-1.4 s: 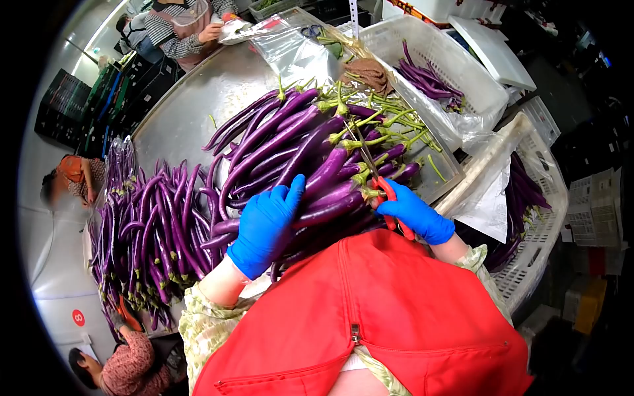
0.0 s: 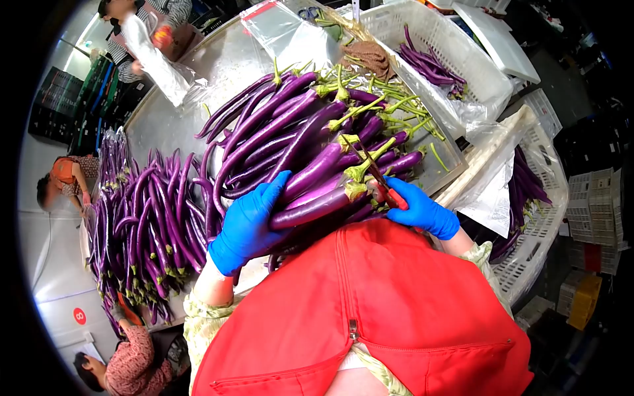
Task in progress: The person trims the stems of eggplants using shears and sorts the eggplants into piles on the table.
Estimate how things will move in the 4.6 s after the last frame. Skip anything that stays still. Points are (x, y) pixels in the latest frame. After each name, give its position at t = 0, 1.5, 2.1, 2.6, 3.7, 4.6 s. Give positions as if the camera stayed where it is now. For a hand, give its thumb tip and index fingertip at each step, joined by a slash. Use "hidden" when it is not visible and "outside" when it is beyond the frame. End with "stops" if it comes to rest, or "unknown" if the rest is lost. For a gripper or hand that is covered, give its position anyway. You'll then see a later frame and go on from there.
red-handled shears: (379, 180) (360, 177) (377, 158) (395, 154) (357, 101) (387, 118)
bunch of purple eggplants: (299, 201) (95, 246) hidden hidden hidden hidden
bunch of purple eggplants: (240, 104) (240, 104) (240, 104) (253, 95) (282, 184) (316, 189)
left hand: (291, 223)/(288, 170) (80, 254)/(84, 248) (145, 151)/(143, 136) (250, 105)/(244, 78) (288, 200)/(304, 173) (337, 185)/(349, 173)
right hand: (387, 211)/(371, 182) (358, 185)/(354, 159) (366, 185)/(367, 157) (382, 178)/(386, 153) (346, 115)/(344, 99) (369, 144)/(371, 117)

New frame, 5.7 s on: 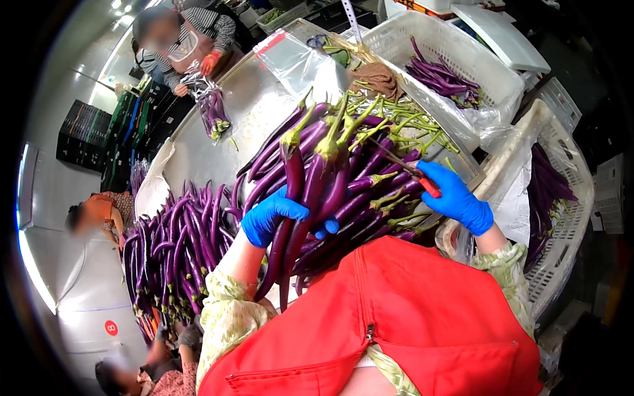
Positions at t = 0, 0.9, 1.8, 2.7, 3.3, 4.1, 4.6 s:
red-handled shears: (413, 172) (412, 195) (380, 192) (374, 192) (393, 175) (394, 180) (402, 167)
bunch of purple eggplants: (305, 203) (334, 229) (333, 237) (109, 272) (132, 261) hidden hidden
left hand: (304, 213)/(331, 192) (331, 237)/(364, 235) (340, 255)/(363, 238) (101, 266)/(104, 256) (132, 274)/(132, 266) (164, 254)/(144, 248) (234, 174)/(219, 154)
right hand: (425, 196)/(416, 163) (423, 210)/(411, 189) (397, 230)/(376, 207) (359, 192)/(360, 172) (386, 179)/(383, 166) (390, 183)/(390, 167) (393, 180)/(392, 166)

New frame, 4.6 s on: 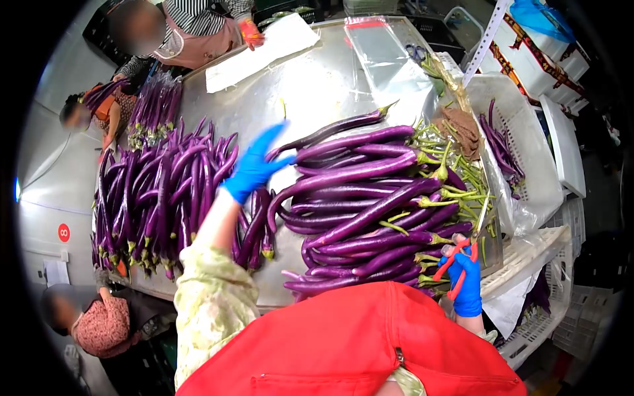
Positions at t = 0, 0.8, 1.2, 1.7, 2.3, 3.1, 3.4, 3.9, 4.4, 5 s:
red-handled shears: (468, 246) (467, 239) (470, 243) (471, 245) (481, 268) (442, 290) (443, 263) (442, 250) (464, 246) (480, 249)
bunch of purple eggplants: (332, 131) (331, 127) (330, 104) (389, 152) (379, 170) (379, 308) (383, 291) (374, 265) (394, 282) (404, 286)
left hand: (294, 159)/(284, 124) (334, 127)/(329, 123) (331, 118)/(331, 109) (398, 169)/(409, 145) (405, 176)/(410, 135) (380, 335)/(399, 273) (387, 305)/(397, 264) (382, 275)/(384, 241) (406, 303)/(415, 245) (416, 306)/(421, 251)
right hand: (457, 255)/(457, 237) (459, 245)/(457, 231) (461, 251)/(459, 234) (461, 251)/(458, 235) (474, 270)/(475, 255) (450, 263)/(441, 242) (434, 251)/(426, 236) (427, 257)/(416, 238) (453, 258)/(450, 241) (462, 259)/(464, 237)

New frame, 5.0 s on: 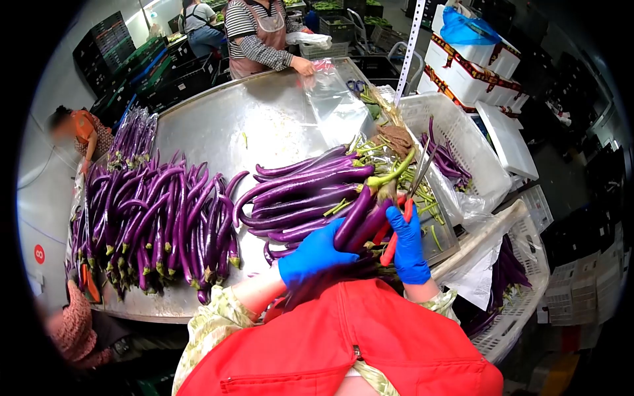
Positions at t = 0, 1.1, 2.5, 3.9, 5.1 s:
red-handled shears: (406, 201) (391, 232) (396, 247) (411, 242) (403, 234)
bunch of purple eggplants: (347, 241) (301, 238) (309, 255) (301, 252) (118, 191)
left hand: (362, 260)/(358, 217) (318, 252)/(326, 217) (324, 273)/(324, 235) (314, 268)/(318, 230) (103, 199)/(112, 207)
right hand: (391, 208)/(392, 197) (391, 254)/(387, 226) (395, 271)/(389, 246) (402, 254)/(401, 241) (393, 247)/(395, 238)

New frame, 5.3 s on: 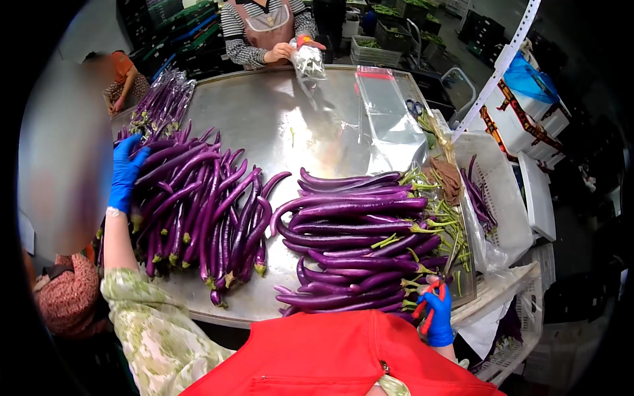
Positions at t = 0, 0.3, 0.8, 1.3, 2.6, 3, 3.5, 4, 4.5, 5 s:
red-handled shears: (439, 284) (433, 288) (430, 288) (431, 286) (430, 283) (429, 287) (440, 294) (447, 282) (451, 277) (448, 274)
long purple eggplant: hidden (194, 181) (194, 181) (194, 181) (215, 148) hidden hidden hidden hidden hidden
cluster of purple eggplants: (246, 223) (246, 223) (246, 223) (246, 223) (246, 223) (245, 224) (244, 207) (267, 199) hidden hidden
left hand: (147, 156)/(139, 144) (163, 173)/(147, 147) (259, 208)/(247, 178) (225, 193)/(224, 190) (206, 185)/(216, 167) (260, 240)/(258, 214) (254, 236)/(250, 203) (370, 190)/(368, 175) (380, 190)/(377, 190) (377, 209)/(383, 188)
right hand: (427, 294)/(430, 279) (419, 299)/(425, 283) (416, 294)/(421, 279) (419, 294)/(425, 279) (417, 293)/(424, 277) (415, 296)/(421, 281) (428, 301)/(434, 288) (434, 290)/(443, 275) (440, 284)/(445, 270) (434, 282)/(441, 269)

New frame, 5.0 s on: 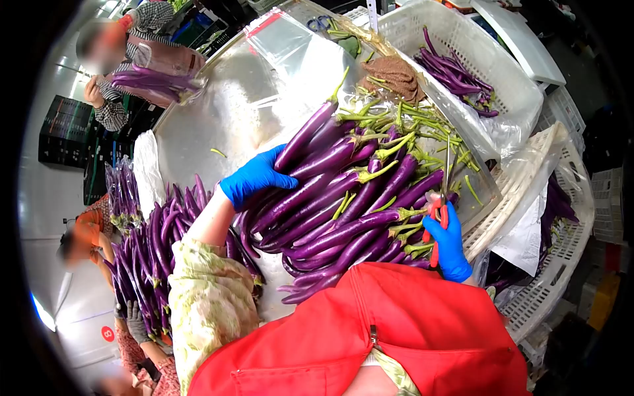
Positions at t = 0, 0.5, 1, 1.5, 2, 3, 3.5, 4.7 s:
red-handled shears: (441, 201) (452, 215) (445, 249) (432, 242) (425, 237) (445, 239) (425, 248) (438, 233)
bunch of purple eggplants: (292, 163) (300, 180) (278, 214) (304, 228) (315, 231) (307, 238) (320, 259) (176, 269)
left hand: (298, 185)/(302, 150) (301, 207)/(296, 162) (291, 290)/(284, 229) (317, 300)/(308, 241) (327, 302)/(328, 247) (306, 307)/(314, 259) (323, 317)/(332, 267) (158, 299)/(154, 283)
right hand: (425, 221)/(431, 197) (435, 233)/(440, 208) (433, 267)/(443, 238) (427, 267)/(430, 234) (428, 255)/(426, 243) (442, 264)/(435, 246) (426, 275)/(415, 249) (427, 240)/(421, 220)

